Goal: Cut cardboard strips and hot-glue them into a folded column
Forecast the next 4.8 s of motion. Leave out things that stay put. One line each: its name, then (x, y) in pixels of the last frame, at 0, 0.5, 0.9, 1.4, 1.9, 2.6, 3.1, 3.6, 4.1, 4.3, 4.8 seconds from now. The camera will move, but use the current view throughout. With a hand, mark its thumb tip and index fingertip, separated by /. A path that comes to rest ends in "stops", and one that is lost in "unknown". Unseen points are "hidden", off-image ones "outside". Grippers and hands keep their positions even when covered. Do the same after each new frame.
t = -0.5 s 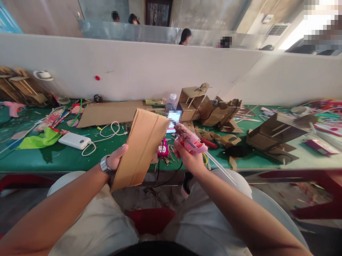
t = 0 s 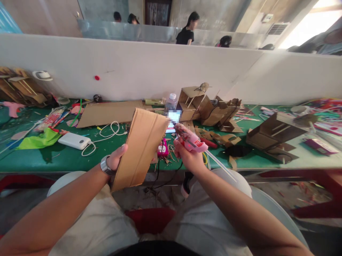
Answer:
right hand: (175, 140)/(178, 147) (174, 140)/(174, 138) (174, 140)/(175, 143) (174, 139)/(177, 146) (174, 138)/(179, 151) (173, 138)/(179, 153) (174, 139)/(178, 142) (171, 139)/(180, 153) (171, 140)/(174, 130) (171, 140)/(172, 133) (171, 140)/(182, 150)

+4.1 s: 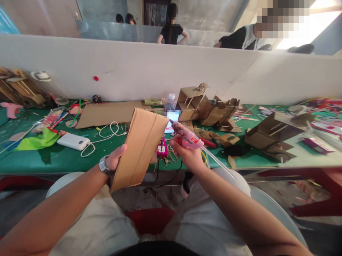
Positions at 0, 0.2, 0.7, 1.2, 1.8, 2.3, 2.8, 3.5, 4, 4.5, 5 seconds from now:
pink hot glue gun: (188, 135) (188, 136) (190, 139) (188, 137) (189, 138) (188, 139) (183, 141) (190, 138) (197, 134) (192, 134) (188, 138)
right hand: (170, 140)/(173, 130) (170, 140)/(172, 133) (170, 140)/(181, 150) (170, 141)/(173, 134) (170, 141)/(171, 133) (170, 141)/(174, 146) (170, 143)/(169, 137) (175, 139)/(185, 135) (178, 138)/(192, 130) (176, 138)/(190, 135) (174, 142)/(185, 131)

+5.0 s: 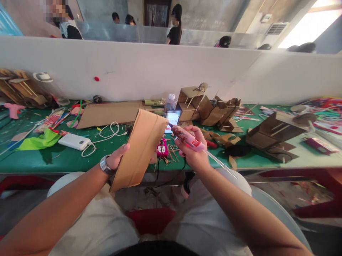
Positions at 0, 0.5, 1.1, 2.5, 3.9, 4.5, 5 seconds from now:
pink hot glue gun: (188, 138) (191, 139) (189, 138) (188, 139) (185, 141) (183, 143) (180, 144)
left hand: (126, 144)/(151, 149) (126, 145)/(151, 148) (126, 145)/(152, 148) (122, 143)/(146, 147) (123, 142)/(147, 146) (121, 140)/(146, 145) (120, 139)/(146, 138)
right hand: (174, 142)/(185, 131) (177, 142)/(187, 136) (176, 141)/(185, 136) (176, 141)/(186, 139) (172, 144)/(183, 142) (171, 146)/(179, 142) (169, 147)/(177, 143)

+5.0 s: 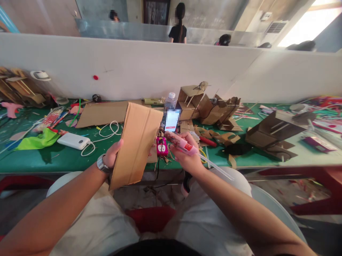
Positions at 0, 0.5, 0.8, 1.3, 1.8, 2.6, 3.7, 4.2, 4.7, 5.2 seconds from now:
rectangular brown cardboard panel: (135, 145) (134, 144) (134, 144) (134, 143) (133, 142) (130, 141) (125, 137) (123, 136) (120, 134) (116, 131)
pink hot glue gun: (181, 143) (179, 144) (178, 145) (175, 147) (173, 149) (169, 151) (166, 155) (163, 157) (162, 158) (158, 161)
left hand: (119, 138)/(146, 137) (120, 137)/(147, 135) (119, 137)/(146, 134) (118, 136)/(145, 132) (119, 133)/(145, 128) (115, 129)/(143, 125) (106, 125)/(138, 121) (103, 125)/(134, 119) (100, 122)/(132, 116) (97, 120)/(129, 114)
right hand: (169, 146)/(177, 142) (169, 146)/(176, 143) (166, 148)/(175, 145) (165, 149)/(173, 145) (162, 152)/(171, 148) (160, 155)/(167, 151) (158, 160)/(162, 154) (155, 164)/(160, 157) (155, 165)/(159, 158) (155, 168)/(157, 161)

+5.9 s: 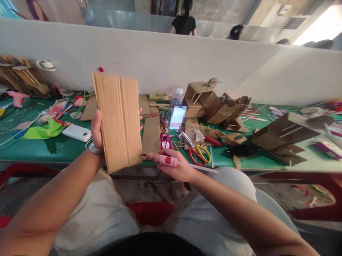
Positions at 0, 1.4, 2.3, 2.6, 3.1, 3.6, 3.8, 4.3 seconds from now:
rectangular brown cardboard panel: (119, 122) (113, 119) stops
left hand: (98, 107)/(134, 106) (88, 104)/(125, 100) (89, 104)/(126, 102) (90, 104)/(126, 102) stops
right hand: (159, 166)/(159, 162) (159, 168)/(160, 166) (155, 168)/(157, 166) (155, 170)/(157, 166) (156, 167)/(155, 166) (157, 169)/(162, 170) (158, 169)/(162, 170) (157, 168)/(153, 163)

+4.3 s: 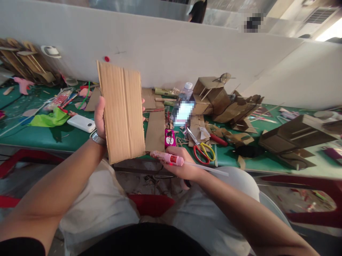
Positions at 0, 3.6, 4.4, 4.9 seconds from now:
rectangular brown cardboard panel: (122, 112) (143, 133) (144, 135) (144, 136)
pink hot glue gun: (168, 158) (186, 141) (191, 138) (194, 137)
left hand: (100, 93)/(137, 94) (132, 112)/(160, 121) (131, 117)/(158, 125) (134, 119)/(158, 127)
right hand: (162, 163)/(158, 158) (177, 143)/(172, 141) (181, 140)/(177, 136) (183, 139)/(179, 133)

